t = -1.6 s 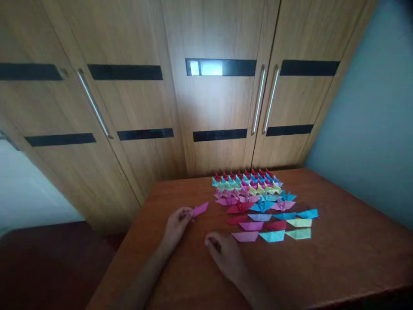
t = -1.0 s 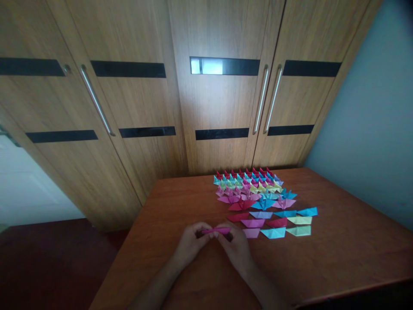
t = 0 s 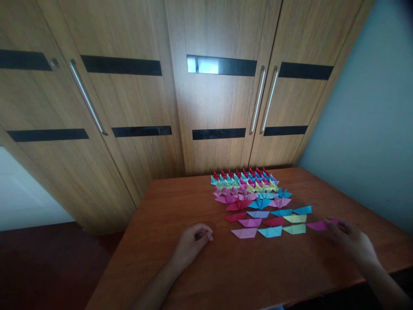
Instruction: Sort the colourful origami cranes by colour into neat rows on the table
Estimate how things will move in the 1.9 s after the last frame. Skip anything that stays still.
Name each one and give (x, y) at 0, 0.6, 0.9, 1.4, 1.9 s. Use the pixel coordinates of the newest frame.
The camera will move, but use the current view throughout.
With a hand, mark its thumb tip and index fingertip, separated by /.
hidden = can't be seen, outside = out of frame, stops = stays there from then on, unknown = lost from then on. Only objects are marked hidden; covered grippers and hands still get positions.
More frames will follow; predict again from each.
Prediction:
magenta folded origami piece: (275, 228) (315, 226) stops
left hand: (211, 234)/(212, 235) (211, 235)/(212, 235) (209, 228)/(210, 228) (208, 212)/(213, 214) (208, 213)/(213, 219)

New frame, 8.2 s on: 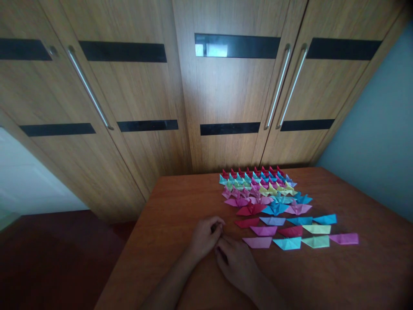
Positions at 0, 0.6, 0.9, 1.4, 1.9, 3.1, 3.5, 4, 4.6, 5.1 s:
magenta folded origami piece: (345, 239) (345, 239) (345, 239) (345, 239) (345, 239) (345, 239) (345, 239) (353, 238) (324, 253) (240, 237)
bunch of pink, red and mint flat origami: (270, 232) (270, 232) (270, 232) (270, 232) (270, 232) (265, 231) (249, 241) (245, 241) (220, 241) (180, 221)
bunch of blue, yellow and green flat origami: (316, 229) (316, 229) (316, 229) (316, 229) (316, 229) (316, 229) (316, 229) (317, 229) (290, 250) (214, 253)
red folded origami piece: (248, 222) (248, 222) (248, 222) (248, 222) (248, 222) (248, 222) (237, 226) (222, 232) (194, 233) (155, 227)
left hand: (221, 228)/(226, 228) (220, 225)/(226, 228) (220, 225)/(226, 227) (220, 225)/(225, 228) (220, 228)/(226, 230) (223, 232)/(231, 230) (238, 252)/(247, 234) (262, 271)/(269, 245) (233, 269)/(236, 234) (196, 227)/(193, 208)
right hand: (221, 251)/(217, 253) (221, 249)/(214, 248) (222, 249)/(214, 246) (222, 250)/(213, 246) (223, 253)/(214, 251) (271, 252)/(264, 230) (249, 263)/(243, 237) (309, 239)/(303, 222) (290, 278)/(281, 249) (216, 292)/(207, 254)

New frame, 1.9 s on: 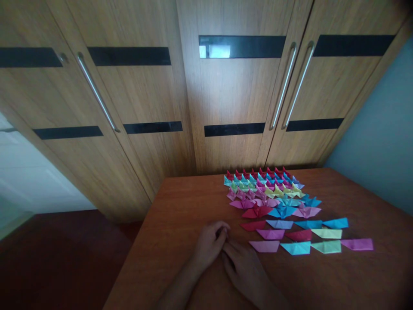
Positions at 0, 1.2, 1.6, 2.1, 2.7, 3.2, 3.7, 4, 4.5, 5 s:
magenta folded origami piece: (358, 245) (358, 245) (358, 245) (368, 244) (335, 258) (246, 240) (221, 199) stops
bunch of pink, red and mint flat origami: (277, 235) (272, 235) (256, 244) (253, 245) (227, 245) (186, 223) (178, 215) (182, 208) (188, 209) (188, 209)
bunch of blue, yellow and green flat origami: (326, 233) (326, 233) (326, 233) (327, 233) (299, 255) (220, 256) (204, 211) (209, 213) stops
red folded origami piece: (254, 226) (254, 226) (243, 229) (228, 235) (200, 235) (161, 228) (159, 225) stops
left hand: (225, 230)/(231, 232) (229, 235)/(237, 233) (244, 255)/(254, 237) (270, 275)/(277, 249) (240, 273)/(242, 236) (201, 229)/(198, 210) (196, 214)/(191, 201) (203, 202)/(200, 191) (266, 214)/(259, 193) (261, 213)/(263, 202)
right hand: (229, 256)/(220, 253) (278, 256)/(271, 233) (256, 267)/(249, 240) (319, 244)/(312, 226) (299, 283)/(289, 253) (223, 296)/(213, 256) (204, 220)/(198, 207) (226, 221)/(215, 203) (267, 203)/(270, 192) (267, 204)/(262, 202)

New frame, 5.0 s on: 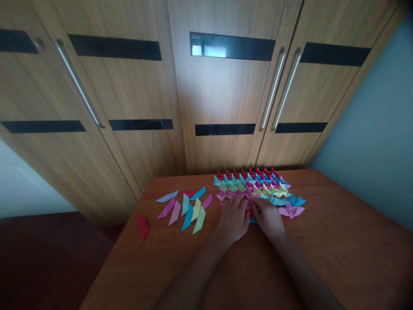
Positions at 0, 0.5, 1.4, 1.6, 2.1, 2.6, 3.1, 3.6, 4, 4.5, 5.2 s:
bunch of pink, red and blue cranes: (249, 208) (197, 192) (168, 186) stops
pink and pale blue crane pair: (289, 208) (289, 208) (289, 208) (289, 208) (279, 202) (278, 211) (292, 210) (290, 212) (229, 203) (181, 192) (181, 192)
blue origami crane: (296, 201) (296, 201) (296, 201) (296, 201) (296, 196) (290, 197) (284, 199) (284, 194) (283, 195) (283, 195) (280, 199)
left hand: (248, 213)/(250, 203) (189, 195)/(197, 185) (164, 195)/(169, 189) (177, 200)/(183, 194) (195, 214)/(202, 210) (190, 214)/(198, 210) (192, 216)/(199, 213) (192, 217)/(199, 213) (188, 213)/(194, 208) (162, 205)/(167, 199) (161, 202)/(155, 195)
right hand: (254, 204)/(250, 202) (205, 188)/(201, 189) (255, 199)/(251, 191) (287, 200)/(292, 190) (275, 199)/(276, 196) (278, 203)/(277, 201) (290, 198)/(290, 198) (289, 198)/(290, 200) (227, 188)/(226, 194) (200, 182)/(197, 181) (289, 199)/(286, 195)

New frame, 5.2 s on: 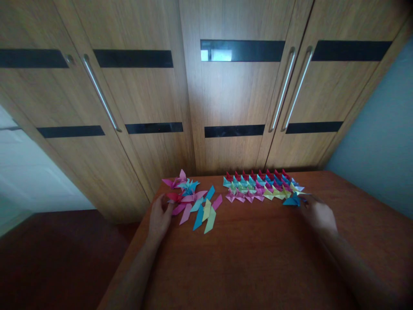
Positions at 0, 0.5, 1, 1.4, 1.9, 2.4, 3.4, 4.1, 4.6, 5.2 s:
blue origami crane: (293, 201) (210, 205) (176, 211) (169, 216) stops
bunch of small green, pink and red origami: (240, 186) (240, 186) (240, 186) (240, 186) (242, 186) (242, 188) (199, 197) (211, 207) (204, 221) (204, 221)
left hand: (173, 201)/(167, 194) (160, 198)/(157, 192) (180, 211)/(177, 203) (199, 207)/(199, 194) (239, 174)/(233, 166) (247, 181)/(242, 181) (194, 186)/(197, 182) (233, 243)/(237, 227) (250, 197)/(246, 180) (269, 179)/(260, 175)
right hand: (303, 202)/(299, 197) (222, 206)/(215, 203) (215, 212)/(204, 202) (264, 205)/(260, 197) (242, 206)/(248, 187) (241, 208)/(247, 189) (199, 197)/(200, 178) (254, 212)/(249, 199) (275, 195)/(281, 183) (267, 197)/(274, 181)

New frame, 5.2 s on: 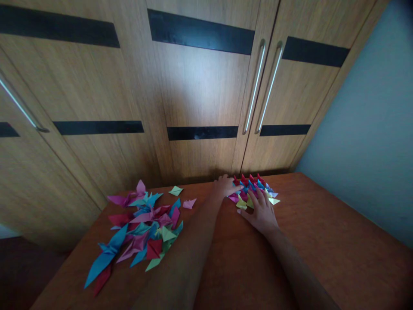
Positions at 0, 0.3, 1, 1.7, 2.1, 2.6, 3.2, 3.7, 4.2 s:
bunch of small yellow, magenta and teal origami: (243, 197) (240, 203) (213, 220) (143, 222) (139, 233) (160, 236) stops
bunch of small red, blue and magenta origami: (263, 187) (263, 187) (263, 187) (263, 187) (263, 187) (253, 191) (252, 193) (242, 226) (245, 229)
left hand: (243, 188)/(235, 182) (241, 195)/(238, 191) (211, 200)/(212, 194) (119, 231)/(127, 219) (116, 243)/(126, 232) (173, 309)/(195, 299) outside outside outside/(241, 240)
right hand: (241, 209)/(248, 191) (240, 211)/(242, 194) (213, 228)/(217, 207) (148, 231)/(147, 203) (146, 233)/(148, 206) (257, 190)/(258, 182) (252, 189)/(252, 183) (240, 225)/(236, 210) (268, 226)/(263, 213)

